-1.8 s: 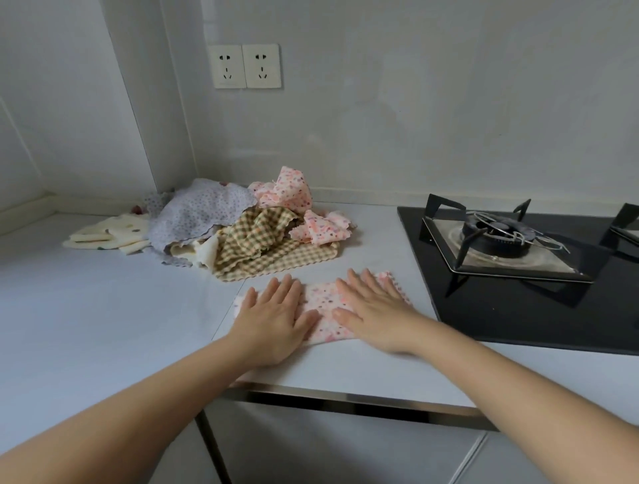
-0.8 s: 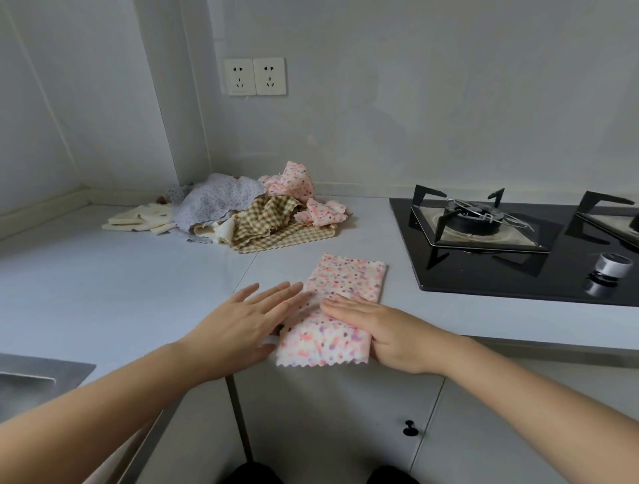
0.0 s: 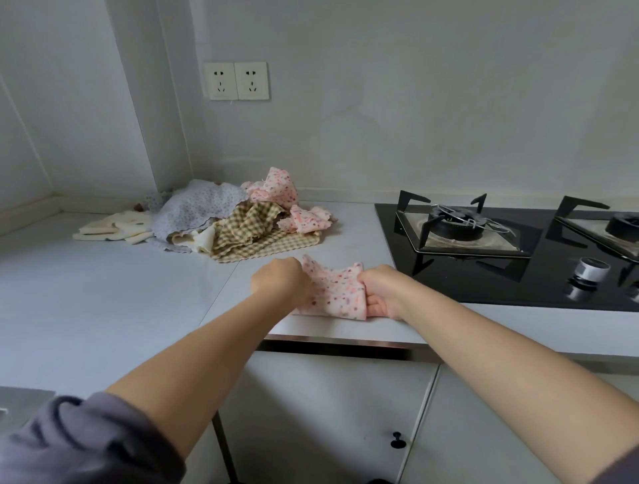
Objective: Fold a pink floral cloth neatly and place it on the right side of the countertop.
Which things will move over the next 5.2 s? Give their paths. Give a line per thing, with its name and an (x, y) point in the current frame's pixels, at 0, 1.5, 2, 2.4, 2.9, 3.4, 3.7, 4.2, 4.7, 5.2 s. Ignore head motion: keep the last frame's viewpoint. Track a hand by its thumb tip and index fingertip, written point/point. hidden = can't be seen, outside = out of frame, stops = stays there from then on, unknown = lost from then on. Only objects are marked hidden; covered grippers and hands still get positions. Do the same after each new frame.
pink floral cloth: (332, 291) (318, 298) (308, 276) (300, 273) (292, 279) (304, 250) (307, 214) (322, 91) (404, 72) outside
left hand: (291, 274)/(290, 284) (280, 298)/(310, 280) (289, 293)/(287, 284) (270, 267)/(263, 267) (268, 263)/(270, 255) (273, 231)/(274, 211) (288, 178)/(288, 202) (303, 57)/(300, 75) (379, 41)/(374, 69) (614, 71)/(633, 88)
right hand: (363, 280)/(351, 289) (344, 305)/(334, 298) (330, 275)/(339, 277) (327, 265)/(325, 244) (315, 267)/(309, 263) (325, 222)/(321, 205) (324, 192)/(321, 190) (344, 68)/(337, 86) (430, 52)/(431, 75) outside

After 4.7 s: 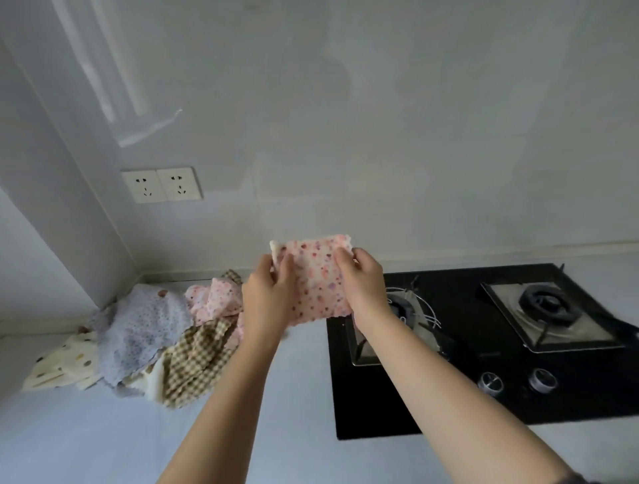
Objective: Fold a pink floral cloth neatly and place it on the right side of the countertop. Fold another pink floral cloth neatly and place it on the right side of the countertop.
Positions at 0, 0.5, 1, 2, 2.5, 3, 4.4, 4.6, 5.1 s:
pink floral cloth: (315, 278) (529, 297) (629, 282) outside outside outside hidden hidden hidden
pink floral cloth: (237, 334) (237, 334) (237, 334) (237, 334) (237, 334) (237, 334) (237, 334) (261, 325) (255, 340)
left hand: (286, 253)/(286, 272) (497, 269)/(507, 300) (607, 262)/(609, 266) outside outside outside (282, 353)/(286, 345) (253, 356)/(235, 335) (242, 352)/(229, 339)
right hand: (339, 248)/(341, 271) (554, 265)/(565, 285) outside outside outside outside (313, 333)/(306, 319) (284, 326)/(269, 308) (277, 338)/(277, 331)

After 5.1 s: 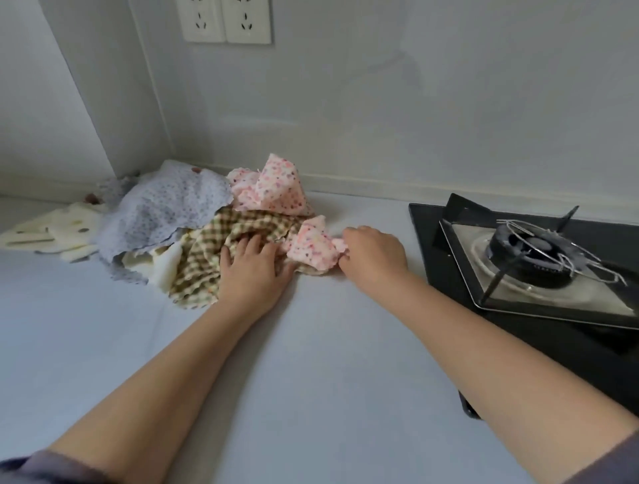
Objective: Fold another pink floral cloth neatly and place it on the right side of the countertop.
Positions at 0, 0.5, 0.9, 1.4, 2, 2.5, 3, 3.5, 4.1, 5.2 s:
pink floral cloth: (316, 245) (315, 291) (302, 295) (307, 311) (318, 343) (313, 328) (322, 376) (318, 396) (326, 415) (320, 378)
left hand: (294, 261)/(276, 244) (297, 310)/(293, 298) (249, 276)/(252, 263) (268, 298)/(285, 277) (289, 293)/(281, 333) (313, 359)/(305, 283) (297, 442)/(309, 356) (249, 415)/(261, 386) (199, 351)/(196, 384) (288, 352)/(285, 321)
right hand: (349, 250)/(348, 242) (332, 305)/(327, 283) (354, 287)/(351, 294) (325, 320)/(318, 321) (347, 299)/(343, 279) (325, 321)/(350, 268) (340, 403)/(347, 336) (422, 408)/(383, 377) (423, 364)/(415, 369) (362, 354)/(370, 328)

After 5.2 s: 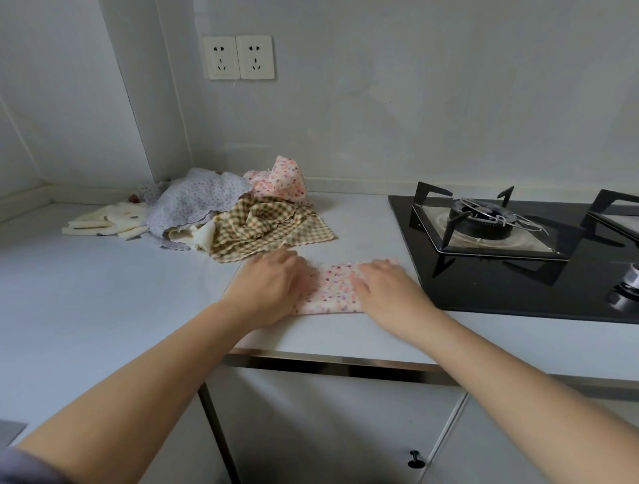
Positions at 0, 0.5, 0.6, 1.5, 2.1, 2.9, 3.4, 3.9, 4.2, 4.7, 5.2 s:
pink floral cloth: (327, 289) (323, 304) (329, 295) (332, 284) (332, 283) (336, 275) (346, 267) (340, 261) (347, 251) (342, 247) (341, 254)
left hand: (304, 274)/(299, 263) (285, 263)/(279, 269) (306, 282)/(310, 269) (311, 269)/(309, 289) (301, 291)/(314, 275) (297, 256)/(294, 248) (337, 262)/(337, 259) (328, 264)/(328, 261) (335, 273)/(336, 249) (322, 243)/(312, 241) (322, 246)/(321, 243)
right hand: (356, 276)/(361, 267) (362, 271)/(350, 271) (352, 283)/(336, 276) (349, 296)/(323, 280) (353, 286)/(330, 273) (356, 267)/(366, 268) (380, 263)/(347, 257) (349, 273)/(343, 263) (361, 251)/(354, 250) (358, 245)/(350, 233) (352, 254)/(355, 254)

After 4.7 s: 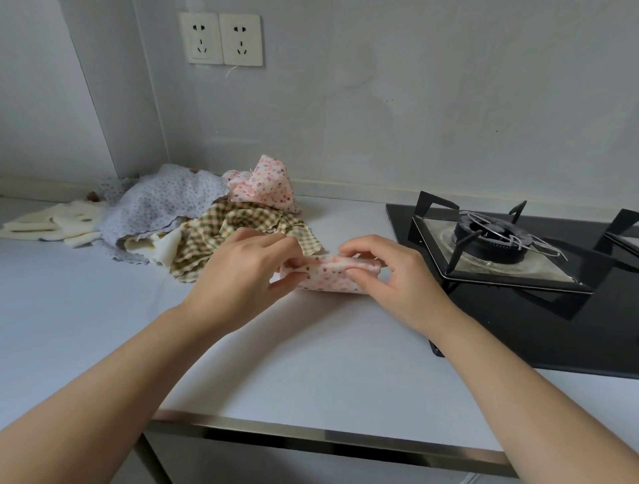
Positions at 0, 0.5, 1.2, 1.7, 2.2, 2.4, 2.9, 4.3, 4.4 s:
pink floral cloth: (329, 273) (327, 281) (328, 270) (320, 280) (314, 281) (329, 260) outside outside outside
left hand: (304, 268)/(292, 265) (303, 272)/(304, 267) (299, 225)/(295, 237) (298, 238)/(292, 260) (289, 250)/(303, 256) (310, 216)/(320, 231) (584, 120)/(631, 106) outside outside
right hand: (349, 271)/(340, 256) (341, 281)/(344, 281) (355, 242)/(359, 238) (356, 255)/(342, 251) (340, 268)/(330, 263) (356, 247)/(345, 247) outside/(628, 149) outside outside

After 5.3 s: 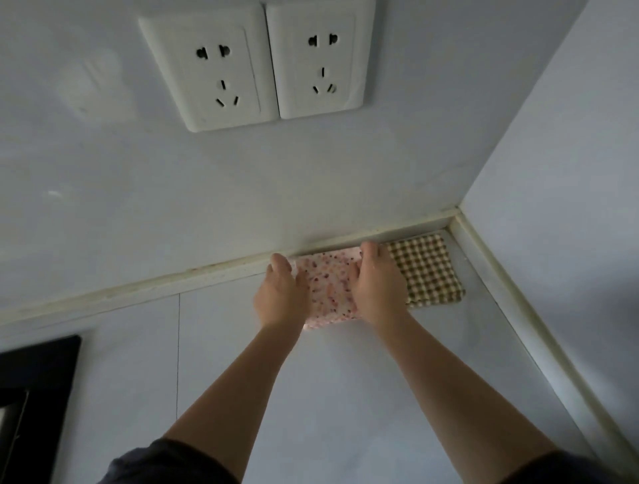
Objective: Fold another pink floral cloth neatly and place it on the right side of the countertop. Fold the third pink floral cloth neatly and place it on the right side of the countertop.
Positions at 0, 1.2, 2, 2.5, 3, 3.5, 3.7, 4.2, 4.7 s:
left hand: (299, 268)/(287, 270) outside unknown
right hand: (357, 264)/(365, 254) outside unknown

